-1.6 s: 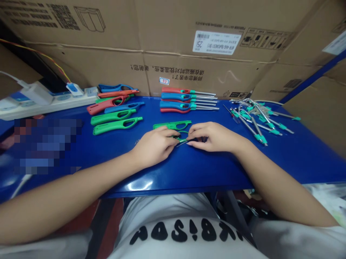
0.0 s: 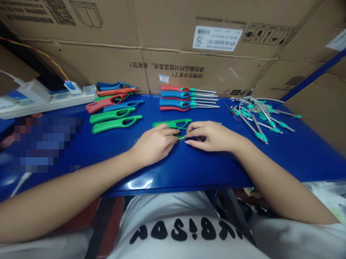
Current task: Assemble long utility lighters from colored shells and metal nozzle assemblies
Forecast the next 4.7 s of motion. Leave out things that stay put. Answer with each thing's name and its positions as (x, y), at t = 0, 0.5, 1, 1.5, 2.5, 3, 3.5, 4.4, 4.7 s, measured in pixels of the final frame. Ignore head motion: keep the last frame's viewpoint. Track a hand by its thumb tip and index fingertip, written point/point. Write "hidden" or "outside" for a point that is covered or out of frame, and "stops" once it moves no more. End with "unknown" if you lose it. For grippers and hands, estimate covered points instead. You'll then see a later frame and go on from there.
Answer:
metal nozzle tube with teal tip: (192, 137) (193, 137) (192, 137) (191, 137) (214, 135) stops
left hand: (176, 141)/(178, 142) (175, 140)/(178, 142) (175, 140)/(178, 142) (175, 140)/(177, 142) (177, 142)/(179, 140) (176, 141)/(182, 136) stops
right hand: (188, 143)/(187, 143) (189, 142)/(187, 142) (189, 142)/(186, 142) (189, 142)/(185, 141) (240, 105)/(238, 105) (236, 111)/(232, 107) (235, 111)/(232, 111) (238, 107)/(238, 110) (241, 112)/(236, 109)

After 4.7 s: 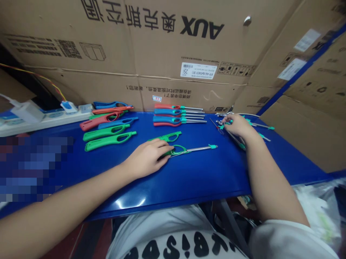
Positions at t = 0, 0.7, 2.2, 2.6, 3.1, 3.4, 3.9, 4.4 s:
open green lighter shell half: (174, 151) (173, 151) (170, 153) (166, 153) stops
metal nozzle tube with teal tip: (201, 148) (201, 148) (201, 148) (201, 148) (201, 148) (201, 148) (192, 149) (193, 148)
small teal plastic trigger: hidden (207, 125) (187, 138) (179, 148) (175, 150) (174, 150) stops
right hand: (226, 126)/(221, 124) (210, 128)/(209, 125) (191, 141)/(193, 141) (185, 150)/(186, 151) (182, 151)/(182, 152) (181, 150)/(181, 154) (180, 153)/(182, 156) (183, 154)/(183, 158)

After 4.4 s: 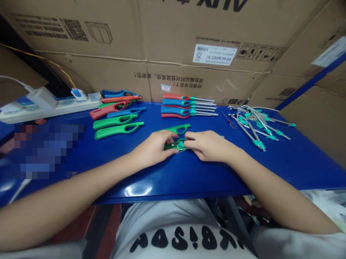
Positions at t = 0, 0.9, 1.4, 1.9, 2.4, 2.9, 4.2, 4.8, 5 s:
open green lighter shell half: (172, 147) (176, 147) (178, 145) (178, 144) (177, 144) (179, 143) (183, 142) stops
metal nozzle tube with teal tip: (204, 142) (203, 140) (201, 140) (201, 141) (201, 141) (203, 142) (213, 140) stops
small teal plastic trigger: (180, 144) (182, 144) (183, 144) (183, 142) (183, 142) (185, 141) stops
left hand: (178, 151)/(179, 140) (183, 149)/(184, 149) (181, 146)/(180, 147) (180, 142)/(180, 143) (178, 141)/(178, 143) (179, 147)/(184, 138) (174, 146)/(182, 144) stops
right hand: (191, 147)/(191, 151) (184, 149)/(182, 146) (194, 144)/(193, 143) (197, 143)/(198, 144) (196, 143)/(197, 144) (199, 140)/(200, 141) (253, 113)/(250, 111) (259, 122)/(256, 118) (256, 124)/(252, 119)

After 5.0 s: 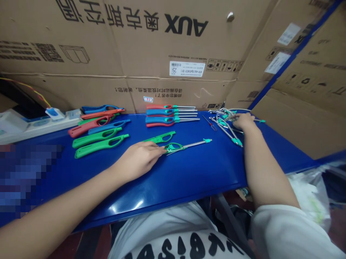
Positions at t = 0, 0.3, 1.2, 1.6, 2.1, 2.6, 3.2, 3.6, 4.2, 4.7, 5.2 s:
open green lighter shell half: (168, 149) (168, 149) (162, 153) stops
small white and metal lighter part with wire: hidden hidden (162, 144) (164, 142) (164, 141) (165, 144) (165, 146) stops
left hand: (160, 153)/(167, 152) (161, 154)/(167, 153) (169, 152)/(169, 137) (165, 147)/(170, 139) (164, 142)/(168, 137) (163, 145)/(170, 139) (166, 147)/(172, 144) (166, 147)/(172, 146) (167, 148)/(173, 147) (167, 150)/(172, 151) (166, 147)/(172, 148)
right hand: (234, 124)/(230, 119) (231, 120)/(229, 118) (163, 147)/(163, 143) (171, 143)/(168, 142) (173, 144)/(164, 143) (171, 147)/(166, 142) (171, 150)/(167, 145) (171, 149)/(167, 146) stops

